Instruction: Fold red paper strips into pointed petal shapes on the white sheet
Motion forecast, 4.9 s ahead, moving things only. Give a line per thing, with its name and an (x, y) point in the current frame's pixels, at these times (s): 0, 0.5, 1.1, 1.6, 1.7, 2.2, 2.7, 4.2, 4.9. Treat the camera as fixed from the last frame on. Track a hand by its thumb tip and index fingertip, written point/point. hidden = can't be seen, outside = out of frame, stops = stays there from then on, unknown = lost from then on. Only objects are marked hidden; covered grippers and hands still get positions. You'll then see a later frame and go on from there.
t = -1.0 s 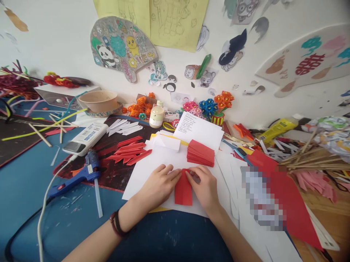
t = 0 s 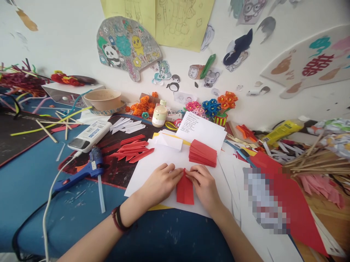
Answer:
left hand: (178, 179)/(183, 175) (177, 179)/(183, 174) (178, 180)/(183, 175) (178, 179)/(182, 176) (177, 179)/(182, 176) (184, 172)/(179, 172) (187, 168)/(187, 171) (176, 171)/(176, 172) (179, 177)/(176, 180)
right hand: (190, 173)/(185, 175) (192, 175)/(183, 172) (191, 175)/(182, 174) (192, 178)/(186, 178) (193, 179)/(189, 181) (194, 177)/(194, 185) (202, 171)/(200, 174) (183, 178)/(191, 182) (187, 178)/(185, 171)

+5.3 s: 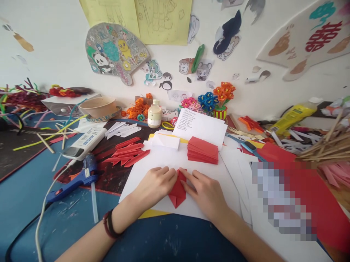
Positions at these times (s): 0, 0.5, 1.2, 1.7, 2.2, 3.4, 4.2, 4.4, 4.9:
left hand: (173, 178)/(173, 181) (171, 178)/(173, 177) (170, 176)/(173, 176) (168, 179)/(167, 182) (166, 180)/(171, 178) (166, 183)/(174, 177) (168, 183)/(174, 177) (167, 182)/(174, 175) (173, 173)/(168, 174)
right hand: (185, 180)/(181, 169) (185, 180)/(180, 169) (185, 180)/(180, 169) (186, 180)/(179, 169) (187, 178)/(184, 166) (184, 176)/(178, 172) (181, 177)/(178, 179) (182, 178)/(181, 183) (184, 180)/(188, 190)

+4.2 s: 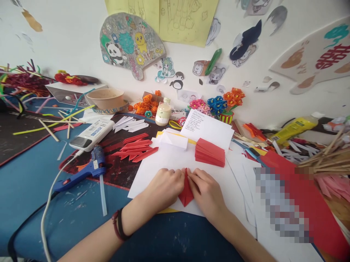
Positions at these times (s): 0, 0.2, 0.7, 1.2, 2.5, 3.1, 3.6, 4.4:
red paper strip: (186, 189) (186, 189) (185, 188) (186, 189) (188, 177) (188, 177) (188, 176) (189, 172)
red paper strip: hidden hidden hidden hidden hidden hidden (207, 145) (222, 146)
left hand: (177, 181)/(183, 176) (176, 180)/(183, 174) (183, 172)/(177, 173) (186, 172)/(184, 174) (182, 170)/(184, 170) (182, 170)/(180, 172) (183, 169)/(181, 172) (184, 167)/(182, 170)
right hand: (191, 176)/(187, 179) (193, 178)/(190, 183) (195, 179)/(197, 190) (194, 176)/(197, 184) (196, 175)/(195, 173) (207, 167)/(200, 163) (209, 148)/(210, 145) (236, 154)/(230, 157)

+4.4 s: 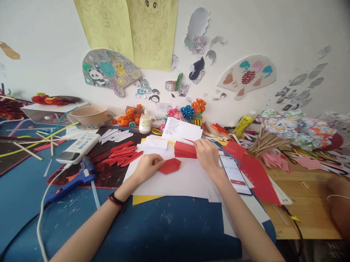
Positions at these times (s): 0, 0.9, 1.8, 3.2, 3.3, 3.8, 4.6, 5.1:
red paper strip: (170, 166) (180, 145) stops
red paper strip: (190, 141) (171, 172) (171, 170) (172, 171) (173, 172) (172, 174) (176, 174) (170, 163)
left hand: (163, 161)/(163, 164) (167, 174)/(165, 177) (167, 180)/(173, 172) (171, 184)/(175, 179) (168, 181)/(170, 179) (157, 174)/(159, 178) (173, 170)/(171, 170) (170, 159)/(167, 147)
right hand: (199, 145)/(197, 148) (176, 174)/(174, 178) (182, 177)/(175, 174) (183, 179)/(174, 175) (184, 179)/(177, 176) (187, 180)/(182, 181) (176, 169)/(174, 172) (170, 165)/(168, 160)

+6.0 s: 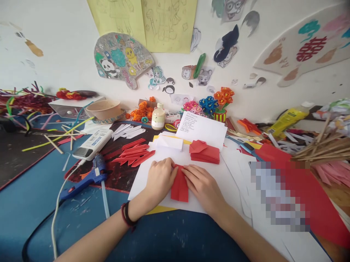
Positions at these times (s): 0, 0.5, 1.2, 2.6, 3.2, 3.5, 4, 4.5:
left hand: (175, 166)/(173, 169) (175, 168)/(178, 167) (176, 170)/(181, 168) (172, 172)/(179, 171) (173, 173)/(177, 173) (172, 175)/(173, 179) (179, 176)/(176, 175) (178, 175)/(176, 175)
right hand: (189, 176)/(181, 170) (190, 176)/(182, 168) (191, 177)/(181, 168) (191, 177)/(180, 167) (191, 177)/(181, 166) (190, 178)/(180, 167) (189, 170)/(190, 164) (187, 171)/(181, 169)

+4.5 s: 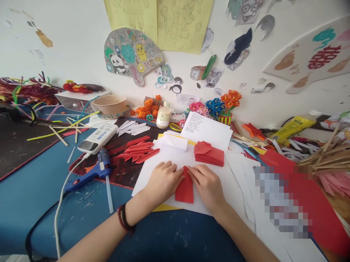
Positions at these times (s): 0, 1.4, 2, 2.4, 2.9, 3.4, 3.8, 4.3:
right hand: (192, 171)/(186, 169) (193, 177)/(182, 169) (191, 175)/(186, 174) (191, 175)/(186, 176) (190, 175)/(186, 177) (190, 176)/(186, 179) (191, 176)/(185, 177) (196, 180)/(186, 176)

